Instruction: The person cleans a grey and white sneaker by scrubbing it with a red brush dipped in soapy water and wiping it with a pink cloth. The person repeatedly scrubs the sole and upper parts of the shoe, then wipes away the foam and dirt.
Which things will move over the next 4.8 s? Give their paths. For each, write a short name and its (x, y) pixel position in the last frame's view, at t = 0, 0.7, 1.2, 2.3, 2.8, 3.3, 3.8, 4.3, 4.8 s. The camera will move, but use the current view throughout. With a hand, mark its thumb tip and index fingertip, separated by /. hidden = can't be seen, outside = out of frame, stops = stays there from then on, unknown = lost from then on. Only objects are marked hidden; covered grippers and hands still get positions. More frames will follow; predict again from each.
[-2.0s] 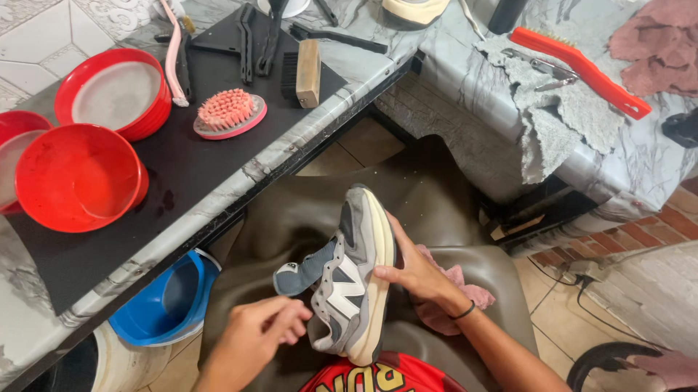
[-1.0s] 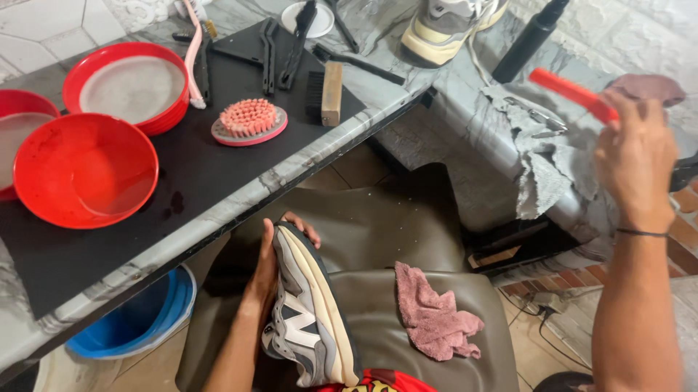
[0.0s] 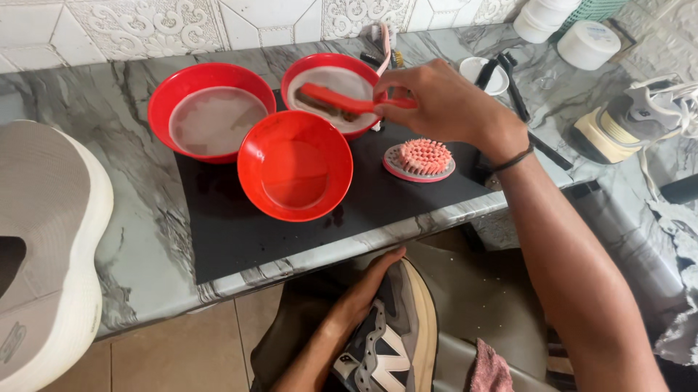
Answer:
grey and white sneaker: (395, 338) (399, 336) (398, 336) (399, 339) (399, 343) (396, 348) (411, 355) (405, 372) (397, 376)
long red scrubbing brush: (362, 106) (387, 77) (259, 82) (359, 137) (345, 174) (355, 163) (538, 259) (520, 278) (512, 265)
left hand: (403, 255)/(414, 258) (403, 257)/(411, 250) (405, 252)/(402, 269) (407, 254)/(404, 267) (407, 256)/(394, 272) (399, 254)/(412, 255) (450, 259)/(449, 285) (463, 294)/(468, 310) (455, 291)/(460, 300)
right hand: (376, 115)/(379, 107) (406, 88)/(406, 78) (282, 92)/(282, 88) (392, 141)/(376, 130) (371, 173)/(358, 170) (400, 168)/(373, 144) (541, 248)/(549, 264) (493, 273)/(517, 288) (481, 268)/(504, 279)

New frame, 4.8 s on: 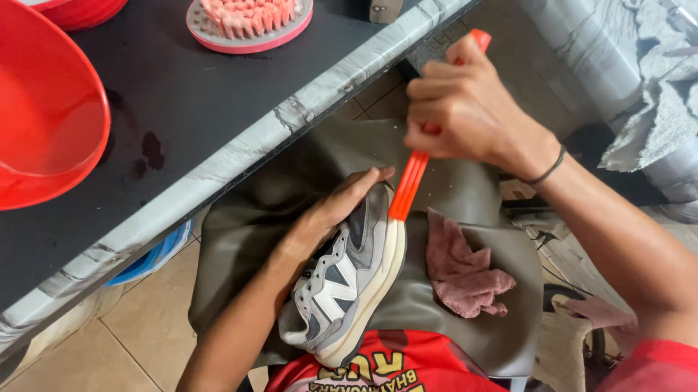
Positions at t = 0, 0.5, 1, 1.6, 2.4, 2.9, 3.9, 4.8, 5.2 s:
grey and white sneaker: (347, 278) (344, 273) (344, 275) (349, 282) (335, 265) (339, 260) (346, 252) (356, 265) (350, 256)
long red scrubbing brush: (430, 131) (418, 164) (415, 185) (424, 135) (402, 190) (412, 174) (437, 159) (420, 171) (404, 224)
left hand: (386, 174)/(398, 178) (377, 169)/(393, 179) (383, 175)/(399, 186) (394, 179)/(402, 204) (378, 169)/(377, 180) (372, 158)/(363, 175) (355, 143)/(357, 152) (363, 161)/(367, 168) (359, 154)/(364, 157)
right hand: (399, 144)/(428, 147) (394, 164)/(424, 166) (391, 175)/(424, 180) (390, 156)/(422, 158) (382, 195)/(407, 199) (383, 186)/(404, 190) (409, 162)/(435, 176) (388, 183)/(417, 191) (388, 212)/(413, 215)

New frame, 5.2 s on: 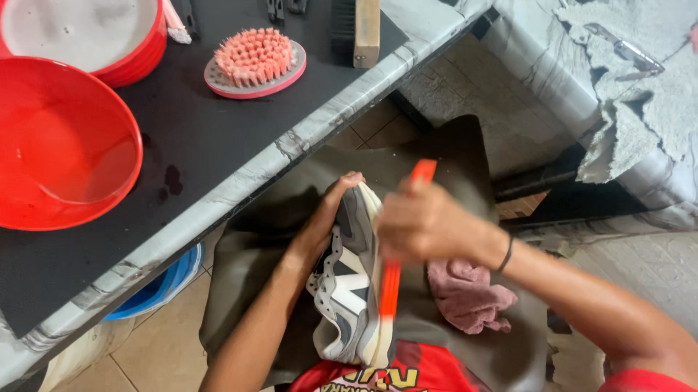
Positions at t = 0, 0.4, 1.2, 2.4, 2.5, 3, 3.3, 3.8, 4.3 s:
grey and white sneaker: (353, 278) (351, 281) (348, 275) (356, 278) (348, 270) (349, 275) (353, 278) (353, 284) (361, 293)
long red scrubbing brush: (399, 242) (412, 231) (404, 272) (420, 202) (391, 274) (393, 275) (399, 261) (407, 224) (414, 200)
left hand: (357, 181)/(363, 184) (354, 179)/(362, 184) (362, 181)/(367, 188) (372, 177)/(365, 186) (370, 174)/(365, 184) (363, 181)/(365, 193) (364, 182)/(369, 191) (368, 192)/(360, 203) (360, 179)/(380, 207)
right hand: (383, 230)/(407, 233) (392, 241)/(414, 253) (388, 263)/(411, 269) (397, 211)/(421, 219) (380, 251)/(402, 254) (376, 256)/(398, 256) (386, 223)/(413, 234) (395, 189)/(419, 201) (396, 168)/(426, 183)

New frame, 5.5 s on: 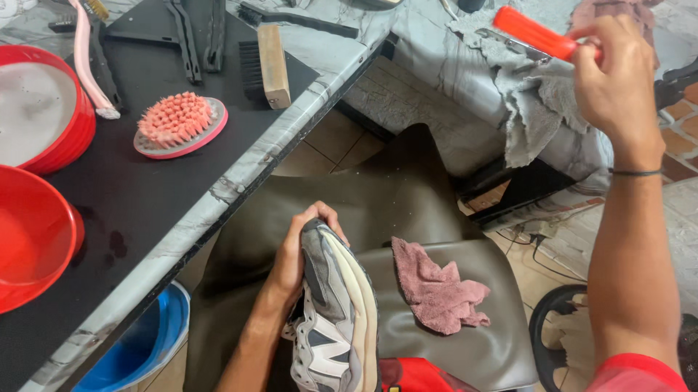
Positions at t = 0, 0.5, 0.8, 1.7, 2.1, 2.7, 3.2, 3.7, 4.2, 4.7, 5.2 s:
grey and white sneaker: (336, 316) (329, 309) (350, 311) (324, 311) (327, 317) (323, 313) (306, 308) (346, 316) (347, 324) (333, 308) (313, 312)
long red scrubbing brush: (569, 48) (548, 59) stops
pink cloth: (438, 290) (426, 287) (508, 263) (353, 314) (316, 257) (323, 274) (330, 322) (378, 165) (340, 192) (348, 305) (441, 287)
left hand: (315, 214)/(333, 235) (305, 207)/(323, 217) (330, 204)/(357, 212) (285, 224)/(317, 218) (287, 223)/(310, 214) (284, 224)/(311, 218) (275, 225)/(303, 212) (312, 202)/(361, 215) (323, 207)/(367, 228) (312, 201)/(329, 214) (278, 228)/(273, 231)
right hand: (586, 53)/(565, 55) (441, 313)/(425, 302) (522, 271)/(517, 248) (373, 370)/(361, 329) (333, 288)/(309, 246) (347, 304)/(322, 269) (361, 371)/(331, 334) (380, 188)/(356, 185) (366, 203)/(357, 181) (395, 336)/(359, 310) (470, 256)/(441, 263)

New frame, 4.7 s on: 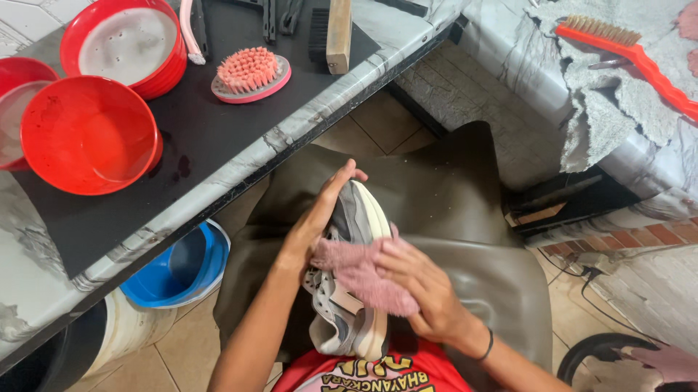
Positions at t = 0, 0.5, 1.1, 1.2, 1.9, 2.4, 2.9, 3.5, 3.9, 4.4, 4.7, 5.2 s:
grey and white sneaker: (351, 272) (332, 272) (418, 267) (417, 274) (347, 257) (346, 261) (343, 257) (339, 244) (339, 245) (337, 242) (330, 243) (336, 241)
long red scrubbing brush: (635, 54) (635, 54) (635, 54) (635, 54) (635, 54) (636, 58) outside (167, 43) (158, 16) (36, 25) (61, 93) outside
pink cloth: (365, 272) (465, 286) (434, 183) (423, 186) (451, 286) (440, 268) stops
left hand: (350, 168)/(365, 185) (315, 188)/(310, 191) (320, 302)/(350, 287) (339, 297)/(360, 275) (314, 204)/(320, 166) (312, 174)/(329, 182) (306, 185)/(317, 184) stops
right hand: (403, 307)/(375, 278) (503, 260)/(470, 262) (470, 194)/(452, 212) (450, 205)/(424, 199) (438, 267)/(441, 263) (644, 93)/(660, 64) (560, 20)/outside (166, 53)/(170, 45) (157, 22)/(160, 12) (39, 33)/(31, 23) (50, 96)/(58, 89) (2, 77)/outside

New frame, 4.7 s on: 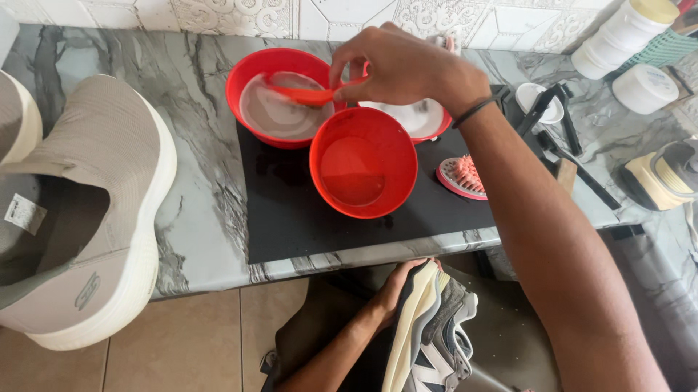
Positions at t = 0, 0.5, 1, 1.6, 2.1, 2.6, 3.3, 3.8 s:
grey and white sneaker: (429, 335) (432, 336) (428, 340) (428, 341) (421, 356) (468, 379) outside (465, 390)
long red scrubbing brush: (327, 96) (340, 70) (430, 171) (413, 169) (448, 166) (577, 297) (538, 342) (544, 339)
left hand: (425, 263)/(436, 275) (425, 265)/(435, 274) (425, 265)/(433, 270) (423, 265)/(430, 272) (419, 265)/(430, 277) (480, 295)/(488, 302) (485, 304)/(498, 310) (485, 301)/(494, 309)
right hand: (336, 100)/(338, 96) (356, 85)/(356, 71) (453, 180)/(442, 173) (437, 175)/(432, 180) (487, 189)/(473, 163) (567, 280)/(585, 303) (512, 326)/(533, 343) (517, 324)/(536, 342)

